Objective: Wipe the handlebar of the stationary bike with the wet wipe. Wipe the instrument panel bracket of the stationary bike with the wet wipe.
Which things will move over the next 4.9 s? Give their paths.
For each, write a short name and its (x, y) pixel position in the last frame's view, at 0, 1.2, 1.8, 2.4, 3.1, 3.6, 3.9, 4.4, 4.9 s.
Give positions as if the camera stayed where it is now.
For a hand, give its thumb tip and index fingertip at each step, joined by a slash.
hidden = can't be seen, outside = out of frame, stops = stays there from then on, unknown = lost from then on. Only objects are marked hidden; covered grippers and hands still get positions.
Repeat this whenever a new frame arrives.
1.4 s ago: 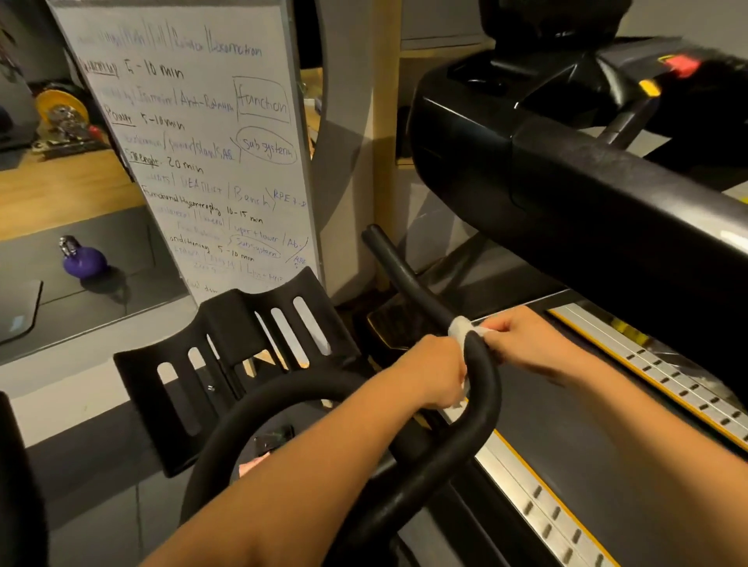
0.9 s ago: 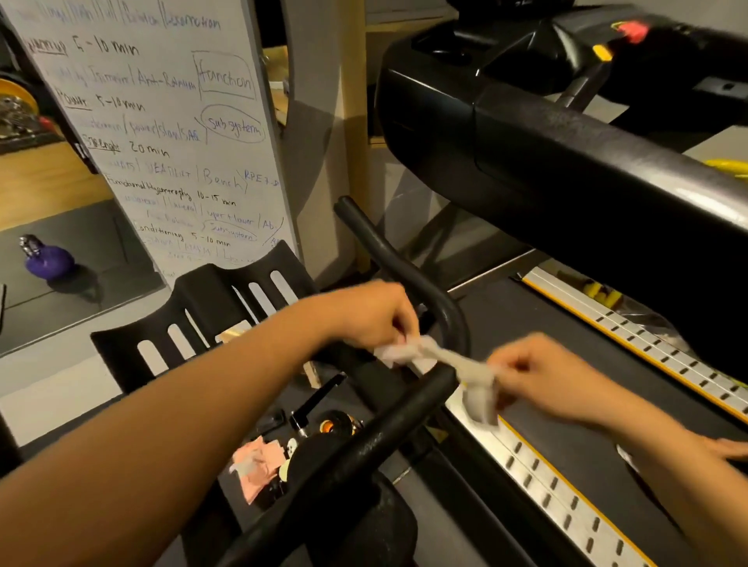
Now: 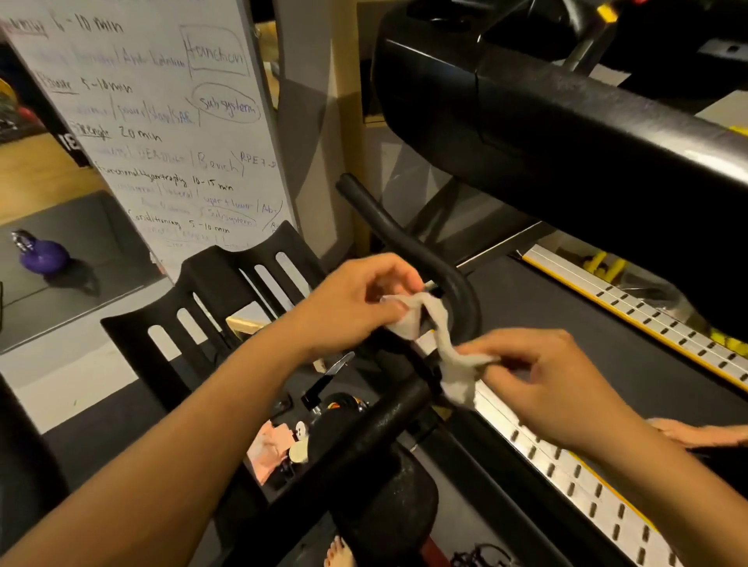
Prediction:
white wet wipe: (443, 339) (120, 329) (131, 304) (103, 294) (222, 284) (255, 317) (200, 304) (112, 311) (113, 311)
left hand: (401, 309)/(421, 298) (83, 157)/(108, 182) (67, 297)/(36, 251) (72, 256)/(29, 285) (177, 276)/(178, 282) (213, 340)/(223, 325) (174, 308)/(182, 313) (114, 335)/(154, 334) (125, 373)/(112, 307)
right hand: (479, 365)/(445, 357) (128, 321)/(132, 312) (175, 226)/(171, 220) (138, 257)/(151, 252) (210, 235)/(222, 241) (261, 290)/(254, 276) (182, 270)/(191, 279) (140, 344)/(124, 337) (118, 317)/(111, 314)

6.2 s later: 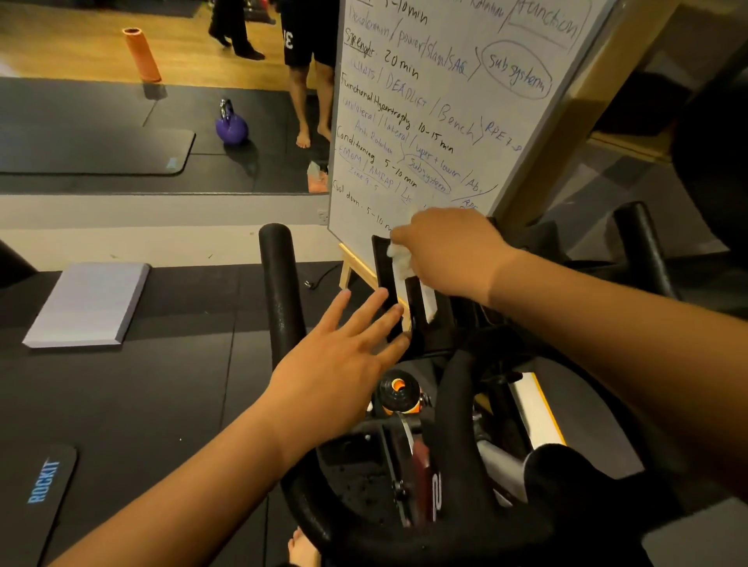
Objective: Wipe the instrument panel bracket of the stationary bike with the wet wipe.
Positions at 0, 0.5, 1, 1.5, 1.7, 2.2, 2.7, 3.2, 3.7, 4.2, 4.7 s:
white wet wipe: (402, 260) (413, 329) (434, 253) (513, 203) (517, 288) (529, 251) (562, 299) (515, 302) (520, 315) (634, 338) (523, 507)
left hand: (375, 377)/(413, 322) (382, 370)/(414, 323) (380, 379)/(410, 329) (384, 346)/(423, 303) (463, 309)/(513, 249) (447, 302)/(515, 253) (449, 309)/(514, 255) (452, 305)/(511, 252) (478, 306)/(502, 280) (494, 322)/(506, 292) (505, 464)/(496, 458)
right hand: (414, 248)/(401, 239) (412, 332)/(408, 330) (455, 239)/(461, 239) (518, 218)/(513, 230) (516, 299)/(532, 314) (547, 247)/(541, 247) (579, 295)/(598, 304) (513, 305)/(513, 312) (528, 309)/(543, 303) (633, 318)/(665, 329) (580, 460)/(554, 453)

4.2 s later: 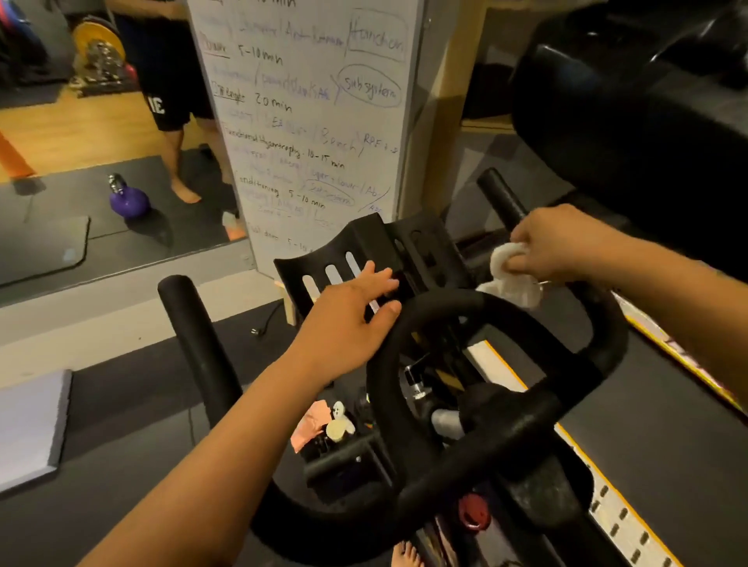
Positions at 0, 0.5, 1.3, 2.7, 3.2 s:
white wet wipe: (512, 278) (431, 440) outside outside outside
left hand: (396, 302)/(400, 273) (405, 410)/(399, 408) outside outside outside
right hand: (506, 263)/(530, 263) (459, 384)/(444, 387) outside outside outside

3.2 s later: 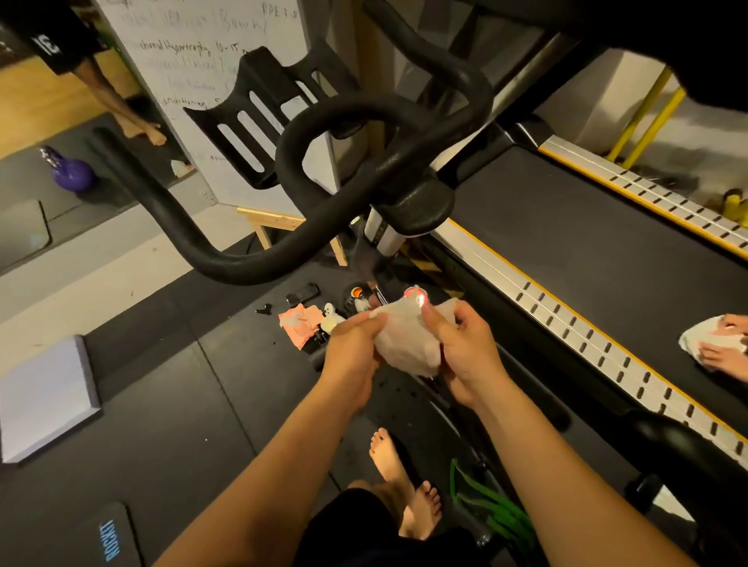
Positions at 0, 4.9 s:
white wet wipe: (411, 334) (390, 243)
right hand: (423, 303)/(424, 307) (416, 233)/(406, 221)

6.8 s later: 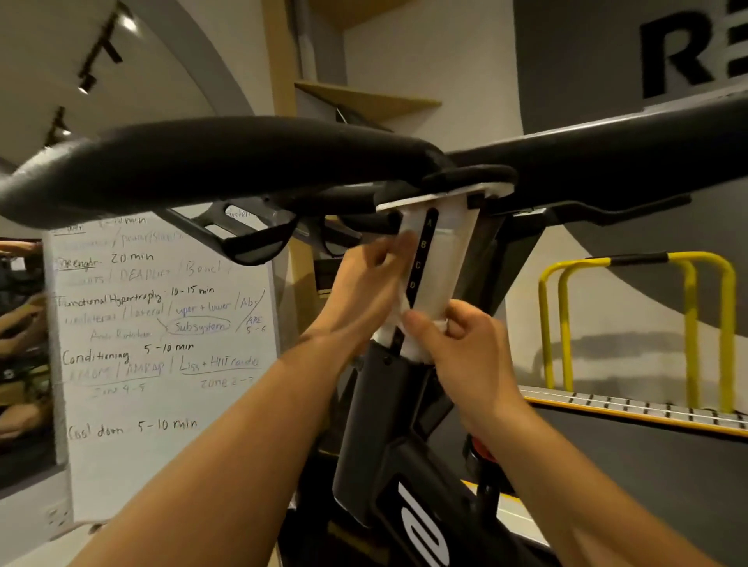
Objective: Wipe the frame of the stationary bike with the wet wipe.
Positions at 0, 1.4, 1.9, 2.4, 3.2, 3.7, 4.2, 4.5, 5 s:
white wet wipe: (411, 327) (408, 341) (396, 337) (394, 374) (385, 418) (402, 413) (385, 416) (387, 389) (371, 423)
left hand: (413, 226)/(424, 255) (386, 338)/(383, 318) (372, 334)/(377, 342) (374, 386)/(364, 357) (357, 426)/(375, 423) (396, 391)/(383, 369) (394, 382)/(387, 385) (386, 398)/(389, 395) (351, 418)/(368, 416)
right hand: (403, 311)/(409, 297) (393, 352)/(406, 328) (392, 333)/(417, 314) (379, 381)/(387, 352) (373, 424)/(412, 374) (404, 429)/(430, 361) (392, 470)/(419, 384) (383, 454)/(367, 399) (403, 453)/(390, 402)

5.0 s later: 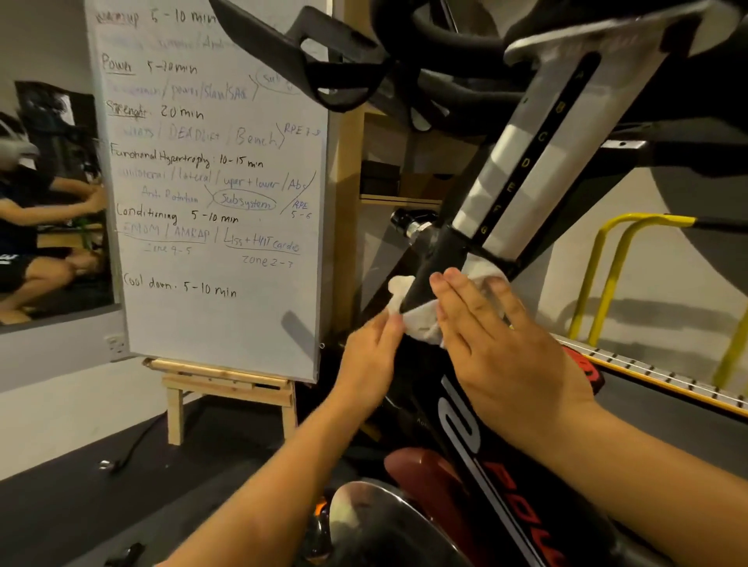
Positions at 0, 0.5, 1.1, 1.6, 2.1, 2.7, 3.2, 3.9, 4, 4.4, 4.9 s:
white wet wipe: (427, 313) (399, 320) (390, 322) (419, 372) (466, 472) (553, 494) outside outside outside outside hidden
left hand: (408, 304)/(418, 309) (426, 359)/(392, 328) (443, 345)/(394, 305) (495, 433)/(464, 367) (537, 557)/(512, 474) outside/(569, 508) outside outside outside outside unknown
right hand: (461, 345)/(452, 296) (427, 325)/(409, 259) (426, 327)/(416, 270) (466, 406)/(455, 363) (513, 518)/(495, 459) (654, 544)/(613, 491) outside outside outside outside unknown

